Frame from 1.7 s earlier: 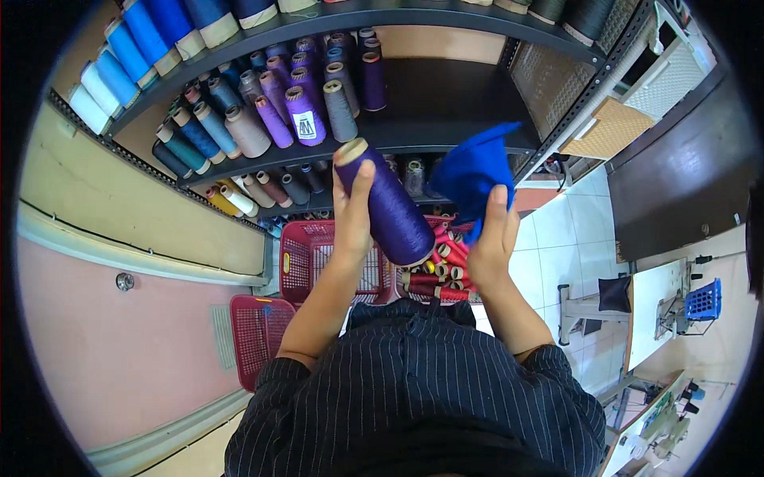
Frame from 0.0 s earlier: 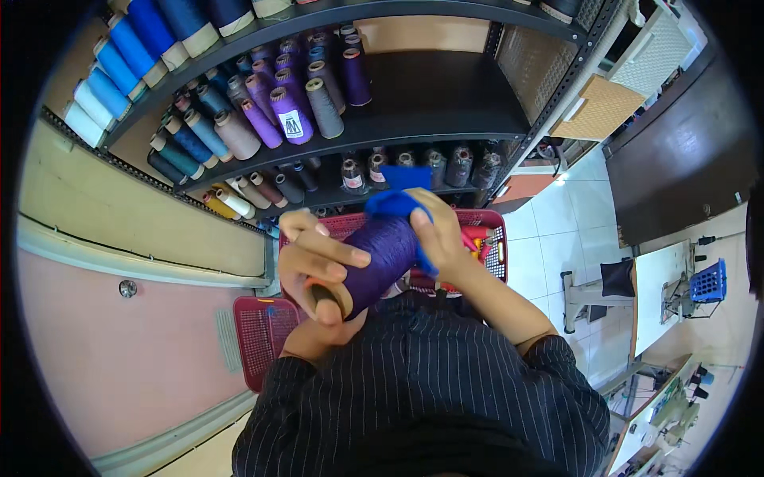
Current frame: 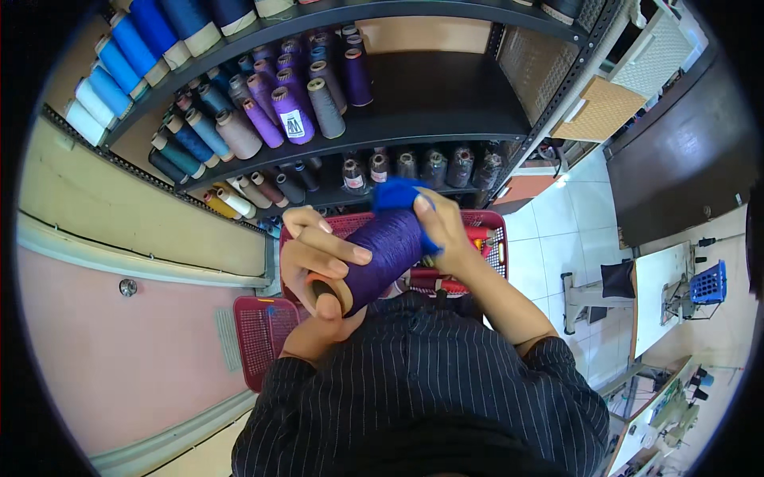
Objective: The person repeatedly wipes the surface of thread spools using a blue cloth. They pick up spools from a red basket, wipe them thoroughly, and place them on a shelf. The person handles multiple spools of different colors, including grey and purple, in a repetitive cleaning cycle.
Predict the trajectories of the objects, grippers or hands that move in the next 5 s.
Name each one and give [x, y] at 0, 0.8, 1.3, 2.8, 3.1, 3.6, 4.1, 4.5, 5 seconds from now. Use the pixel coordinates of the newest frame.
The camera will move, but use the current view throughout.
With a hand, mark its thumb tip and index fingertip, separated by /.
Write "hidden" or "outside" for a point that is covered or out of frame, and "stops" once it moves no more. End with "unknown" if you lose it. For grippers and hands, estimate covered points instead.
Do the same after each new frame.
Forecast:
dark purple thread spool: [371, 259] [384, 244] [378, 288] [298, 269] [308, 267] [298, 271] [333, 295] [327, 289] [318, 291]
blue cloth: [403, 200] [440, 207] [428, 225] [335, 220] [348, 228] [363, 231] [388, 197] [347, 210] [350, 221]
left hand: [335, 316]/[330, 261] [326, 253]/[331, 240] [320, 376]/[371, 330] [265, 286]/[297, 292] [271, 280]/[303, 283] [251, 285]/[272, 291] [372, 248]/[362, 219] [317, 208]/[333, 231] [321, 221]/[326, 223]
right hand: [417, 200]/[398, 200] [457, 186]/[418, 197] [406, 242]/[391, 233] [332, 231]/[322, 234] [362, 210]/[361, 229] [381, 218]/[377, 240] [442, 158]/[387, 162] [418, 203]/[360, 210] [373, 232]/[372, 201]

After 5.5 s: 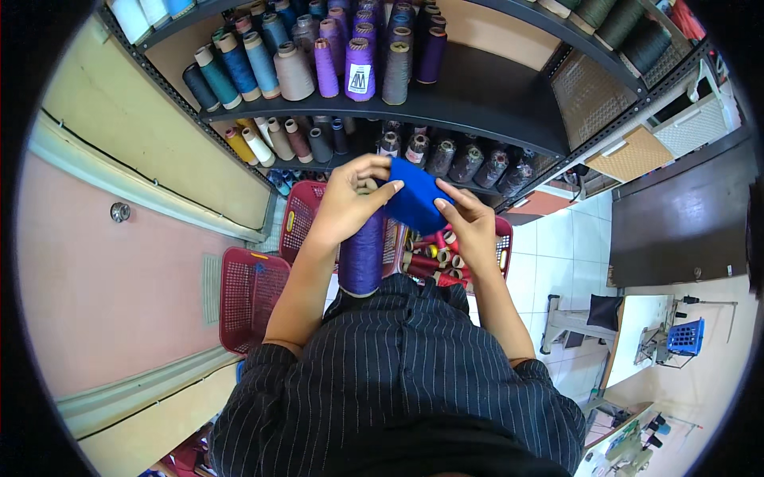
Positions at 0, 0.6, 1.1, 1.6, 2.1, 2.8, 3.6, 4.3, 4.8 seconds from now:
dark purple thread spool: [362, 244] [358, 225] [371, 248] [394, 218] [391, 260] [399, 258] [376, 240] [380, 229] [452, 209]
blue cloth: [417, 198] [423, 196] [416, 214] [434, 224] [421, 221] [424, 224] [398, 204] [410, 206] [501, 189]
left hand: [399, 187]/[396, 166] [382, 149]/[382, 126] [400, 250]/[397, 231] [358, 190]/[344, 144] [377, 311]/[383, 294] [345, 377]/[391, 306] [320, 334]/[368, 291] [330, 294]/[355, 276] [436, 215]/[434, 228]
right hand: [437, 202]/[439, 181] [465, 199]/[467, 209] [425, 222]/[378, 204] [436, 197]/[412, 198] [430, 225]/[389, 200] [431, 217]/[399, 210] [415, 201]/[383, 198] [423, 192]/[389, 207] [526, 176]/[491, 179]

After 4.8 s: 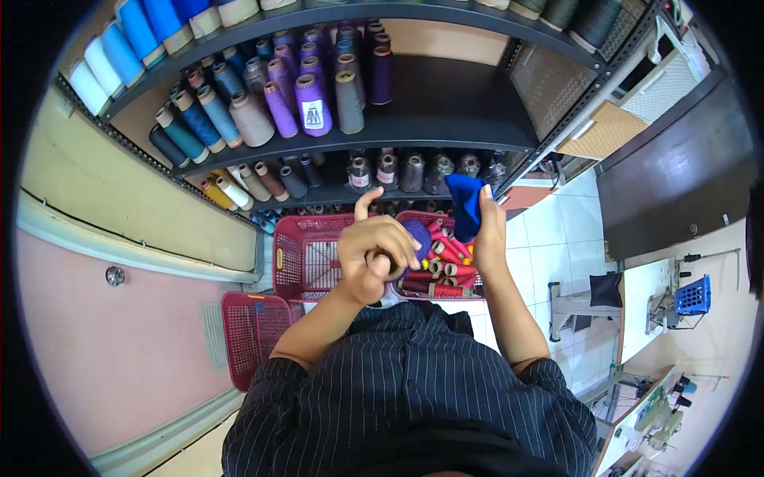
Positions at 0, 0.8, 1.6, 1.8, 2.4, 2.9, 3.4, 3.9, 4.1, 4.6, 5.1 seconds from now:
dark purple thread spool: [407, 244] [523, 288] [513, 240] [512, 263] [526, 236] [531, 256] [543, 264] [533, 281] [540, 264] [550, 270] [541, 257]
blue cloth: [466, 205] [493, 263] [543, 200] [472, 239] [526, 194] [504, 207] [490, 231] [517, 240] [484, 232] [483, 248] [556, 222]
left hand: [389, 256]/[396, 263] [530, 334]/[521, 321] [473, 227]/[471, 240] [519, 269]/[509, 283] [501, 227]/[499, 238] [550, 336]/[518, 317] [541, 339]/[515, 298] [517, 343]/[495, 317] [533, 332]/[498, 317] [543, 369]/[520, 330] [535, 318]/[510, 262]
right hand: [488, 188]/[454, 197] [493, 253]/[474, 262] [548, 200]/[515, 187] [485, 225]/[464, 240] [537, 186]/[503, 178] [516, 186]/[482, 200] [493, 212]/[466, 236] [533, 247]/[480, 241] [495, 216]/[470, 235] [485, 237]/[468, 258] [554, 216]/[534, 199]

